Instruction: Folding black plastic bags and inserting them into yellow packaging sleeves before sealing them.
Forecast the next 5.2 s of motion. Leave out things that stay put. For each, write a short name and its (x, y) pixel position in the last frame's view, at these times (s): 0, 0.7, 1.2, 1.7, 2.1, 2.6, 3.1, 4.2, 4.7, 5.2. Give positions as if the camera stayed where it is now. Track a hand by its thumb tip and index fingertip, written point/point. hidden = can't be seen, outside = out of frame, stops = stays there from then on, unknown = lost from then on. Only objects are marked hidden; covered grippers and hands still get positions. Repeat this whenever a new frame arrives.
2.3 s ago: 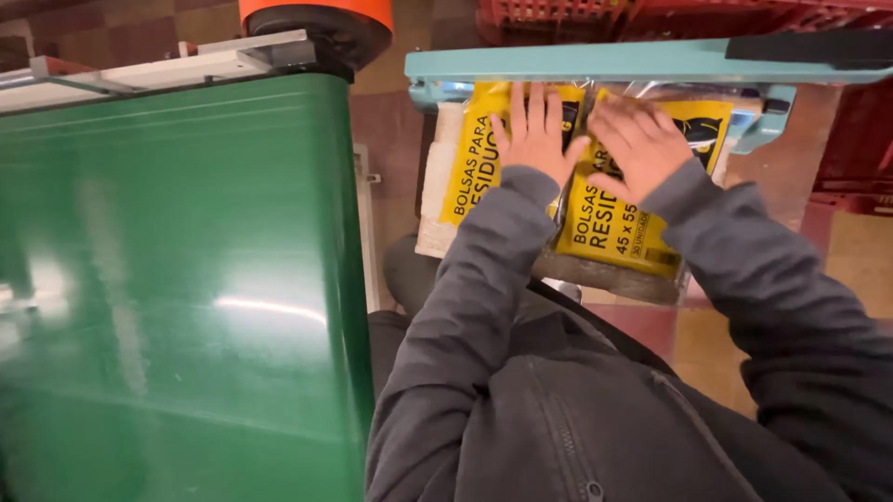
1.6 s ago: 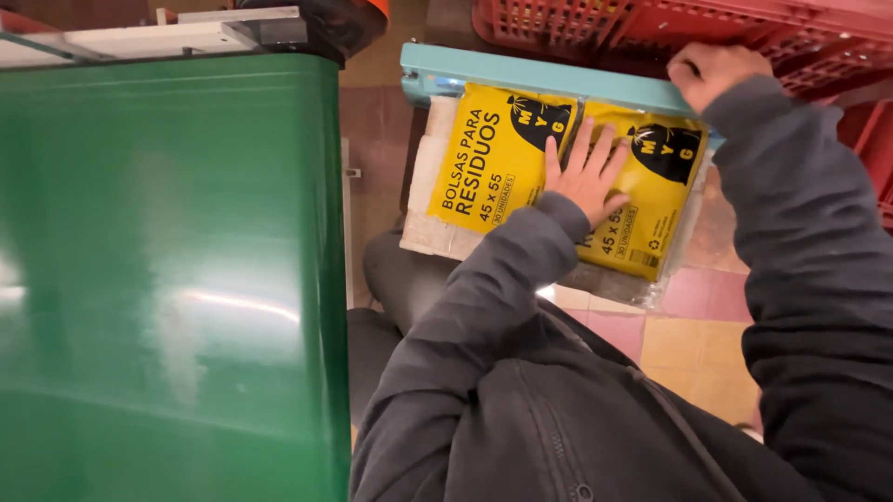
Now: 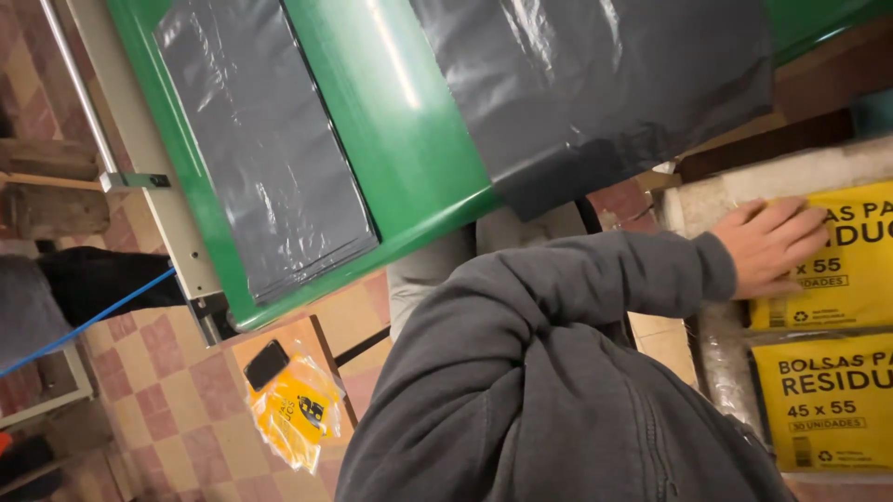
filled yellow bag pack: (830, 258) (857, 269) (876, 206) (873, 202) (872, 186) outside hidden hidden hidden hidden
filled yellow bag pack: (830, 404) (830, 404) (830, 404) outside outside outside hidden hidden hidden hidden
stack of black plastic bags: (600, 84) (600, 84) (600, 84) (600, 84) (600, 84) (600, 84) outside outside outside outside
left hand: (801, 289)/(833, 231) (829, 280)/(845, 207) (839, 199)/(842, 132) (839, 183)/(844, 154) (868, 223)/(882, 168) outside (603, 145)/(632, 120) (456, 33)/(459, 39) (455, 24)/(456, 48) (454, 6)/(444, 17)

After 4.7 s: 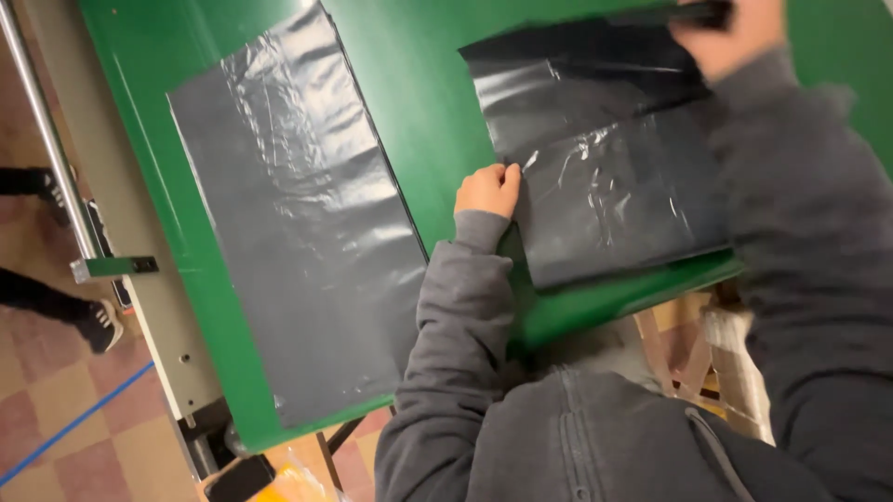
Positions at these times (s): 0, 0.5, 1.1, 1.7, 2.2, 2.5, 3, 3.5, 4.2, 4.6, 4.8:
stack of black plastic bags: (607, 153) (655, 169) (653, 197) (674, 217) (674, 232) (652, 248) stops
stack of black plastic bags: (300, 216) (300, 216) (300, 216) (300, 216) (300, 216) (376, 305) (396, 278) (372, 306) (429, 281) (439, 237) (441, 239)
left hand: (516, 166)/(508, 183) (517, 149)/(501, 154) (595, 294)/(579, 225) (597, 203)/(590, 201) (585, 295)/(538, 254) (462, 408)/(413, 360) (439, 352)/(426, 352) (453, 382)/(425, 358) (351, 373)/(347, 362) (332, 295)/(335, 292) (337, 290)/(335, 291)
right hand: (681, 32)/(693, 7) (775, 214)/(755, 202) (686, 205)/(721, 156) (709, 259)/(707, 249) (655, 304)/(684, 285) (512, 387)/(499, 319) (473, 351)/(447, 290) (485, 332)/(471, 287) (526, 276)/(521, 258) (429, 153)/(422, 106) (430, 162)/(427, 124)

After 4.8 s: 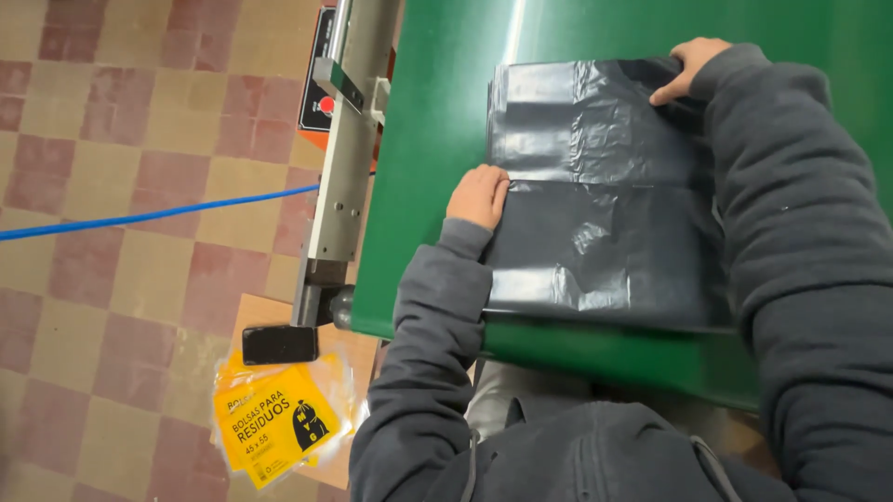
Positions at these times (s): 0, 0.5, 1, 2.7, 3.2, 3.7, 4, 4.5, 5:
stack of black plastic bags: (607, 188) (624, 217) (632, 229) hidden hidden hidden (621, 287) (662, 334) (639, 292)
yellow packaging sleeve: (276, 423) (276, 423) (276, 423) (266, 386) (273, 392) (274, 363) (301, 253) (573, 159) (543, 156)
left hand: (507, 180)/(503, 179) (491, 149)/(494, 141) (528, 262)/(524, 216) (304, 360)/(295, 367) (292, 370)/(290, 372) (281, 352)/(281, 353) (363, 274)/(360, 267) (583, 226)/(574, 210) (594, 213)/(588, 196)
right hand: (654, 100)/(674, 57) (704, 252)/(694, 241) (660, 281)/(667, 254) unknown

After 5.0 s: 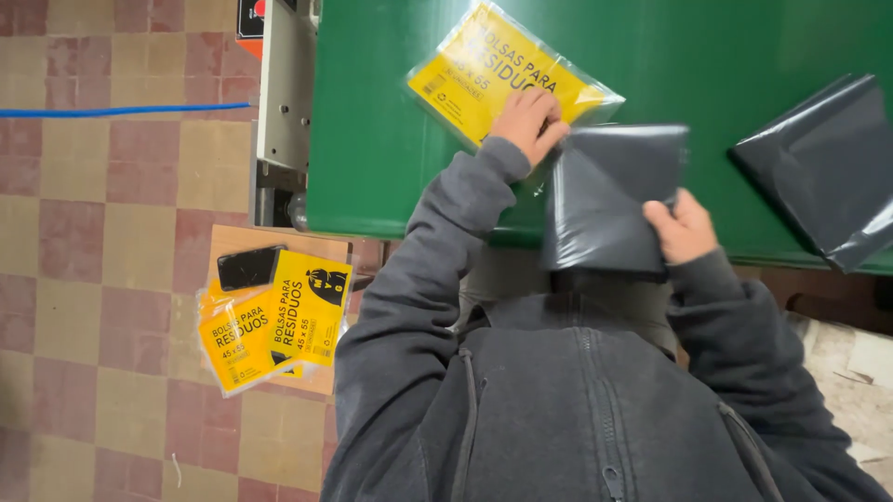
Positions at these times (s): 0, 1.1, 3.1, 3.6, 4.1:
stack of black plastic bags: (614, 199) (560, 202) hidden hidden hidden
yellow packaging sleeve: (505, 81) (488, 102) hidden (504, 106) (504, 106)
yellow packaging sleeve: (307, 310) (307, 310) (282, 359) (299, 297) (730, 52)
left hand: (565, 133)/(557, 117) (516, 179)/(520, 161) (350, 309)/(318, 302) (282, 301)/(281, 294) (728, 169)/(742, 164)
right hand: (650, 207)/(647, 194) (575, 172)/(570, 150) unknown

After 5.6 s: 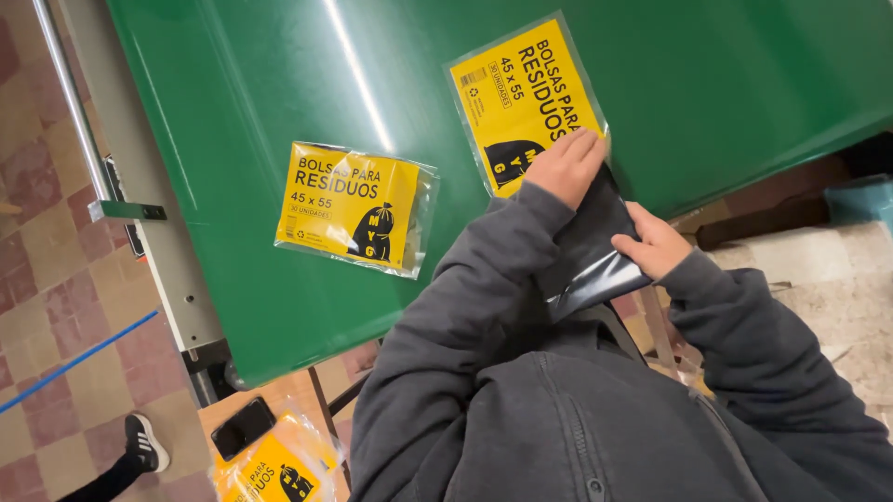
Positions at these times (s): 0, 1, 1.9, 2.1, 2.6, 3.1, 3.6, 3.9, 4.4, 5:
stack of black plastic bags: (593, 244) (500, 227) (757, 375) (772, 421) (837, 488) outside hidden hidden hidden hidden
yellow packaging sleeve: (527, 109) (388, 211) (717, 403) (735, 431) outside outside outside outside outside outside
left hand: (594, 163)/(601, 143) (489, 208)/(501, 173) (611, 339)/(616, 296) (621, 370)/(628, 345) (665, 472)/(629, 407) (787, 409)/(788, 346) outside outside outside outside
right hand: (612, 241)/(607, 204) (573, 196)/(548, 194) (775, 334)/(865, 331) (812, 373)/(838, 364) (853, 488)/(883, 457) outside outside outside outside outside

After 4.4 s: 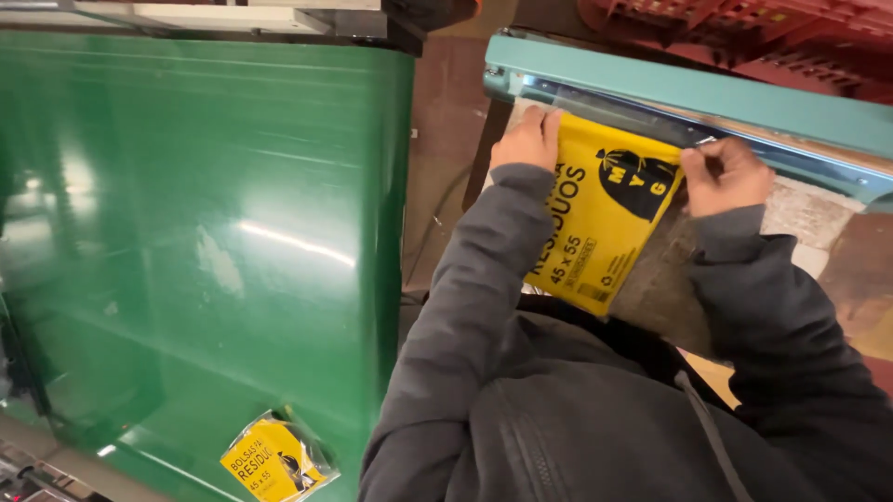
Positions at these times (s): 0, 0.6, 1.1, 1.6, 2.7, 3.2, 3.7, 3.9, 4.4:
teal heat sealer: (698, 105) (698, 105) (698, 105) (698, 105) (698, 105) (698, 105) (698, 105) outside outside
yellow packaging sleeve: (276, 460) (276, 460) (276, 460) (331, 458) (795, 109) (805, 74) (829, 82) (788, 90) (797, 121)
yellow packaging sleeve: (603, 212) (608, 193) (562, 267) (646, 33) stops
left hand: (558, 112)/(546, 119) (567, 93)/(552, 102) (537, 213)/(519, 188) (304, 422)/(304, 416) outside outside (806, 91)/(792, 24) (810, 135)/(821, 25) (795, 228)/(839, 127)
right hand: (688, 154)/(693, 160) (704, 132)/(699, 126) (524, 144)/(513, 141) (580, 157)/(585, 152) outside outside outside outside outside

